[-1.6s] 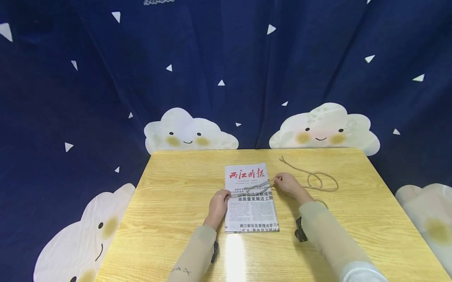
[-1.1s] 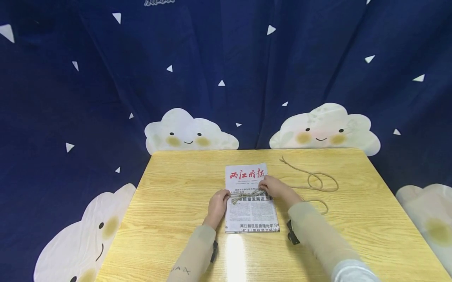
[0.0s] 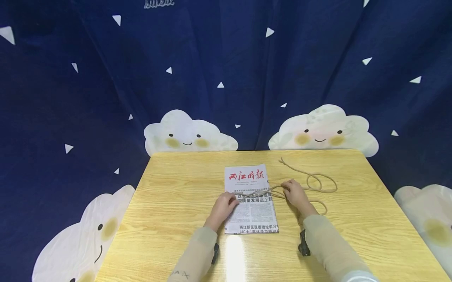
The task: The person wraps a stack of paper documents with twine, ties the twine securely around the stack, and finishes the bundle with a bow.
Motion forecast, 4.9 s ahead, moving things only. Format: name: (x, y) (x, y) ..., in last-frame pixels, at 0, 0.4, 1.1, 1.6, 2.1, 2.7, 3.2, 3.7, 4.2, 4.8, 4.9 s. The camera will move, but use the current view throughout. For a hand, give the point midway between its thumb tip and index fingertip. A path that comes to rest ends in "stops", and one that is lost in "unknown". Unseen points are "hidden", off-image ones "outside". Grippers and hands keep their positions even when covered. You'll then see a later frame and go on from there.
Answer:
left hand: (239, 200) (231, 201) (195, 202) (193, 198) (229, 197) (213, 195) (205, 192) (226, 195) stops
right hand: (284, 187) (289, 191) (290, 192) (291, 192) (290, 192) (292, 194) (297, 196) (273, 214) (272, 232) (262, 214) (261, 212)

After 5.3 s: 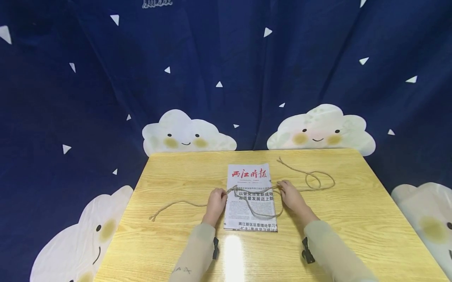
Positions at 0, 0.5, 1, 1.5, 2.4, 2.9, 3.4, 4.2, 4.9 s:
stack of folded newspapers: (250, 196) (250, 196) (253, 195) (255, 195) (255, 195) (259, 194) stops
long brown twine: (250, 191) (250, 191) (253, 190) (255, 191) (256, 191) (259, 192) stops
left hand: (228, 195) (222, 193) (210, 191) (220, 189) (223, 193) (211, 192) (218, 190) (232, 202) (244, 219)
right hand: (280, 187) (289, 193) (295, 194) (293, 194) (294, 195) (298, 195) (296, 194) (289, 185) (280, 179)

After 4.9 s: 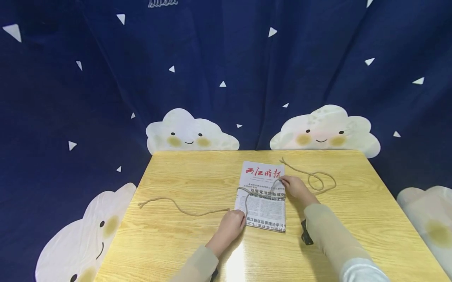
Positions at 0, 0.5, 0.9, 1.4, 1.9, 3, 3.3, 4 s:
left hand: (245, 219) (243, 222) (233, 207) (232, 193) (230, 190) (228, 204) (225, 206) (226, 198)
right hand: (282, 180) (282, 185) (286, 194) (286, 210) (281, 217) (298, 188) (300, 191) (299, 197)

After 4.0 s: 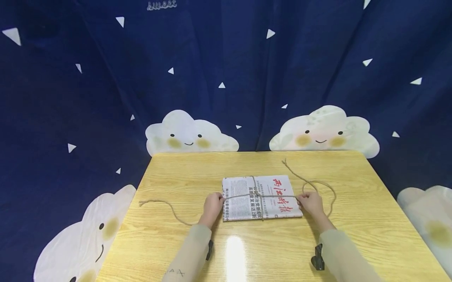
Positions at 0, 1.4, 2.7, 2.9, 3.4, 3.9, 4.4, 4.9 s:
stack of folded newspapers: (259, 197) (260, 198) (261, 181) (262, 181) (259, 200) stops
long brown twine: (258, 196) (260, 198) (260, 181) (261, 179) (252, 199) stops
left hand: (226, 199) (225, 197) (224, 180) (224, 180) (224, 193) (226, 197) (226, 195) (222, 195)

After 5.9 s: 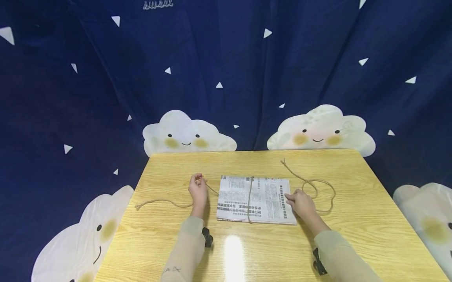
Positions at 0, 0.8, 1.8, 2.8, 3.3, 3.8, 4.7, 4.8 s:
left hand: (206, 176) (250, 197) (225, 193) (228, 201) stops
right hand: (289, 199) (288, 199) (288, 199) (288, 197) (263, 193) (248, 197) (285, 186) (289, 187)

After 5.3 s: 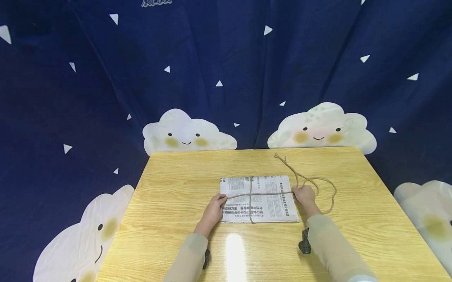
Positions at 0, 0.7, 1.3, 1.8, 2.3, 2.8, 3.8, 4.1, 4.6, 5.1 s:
right hand: (296, 192) (311, 187) (316, 189) (298, 162) (270, 171) (265, 178) (264, 178) (259, 176) (252, 179) (243, 186)

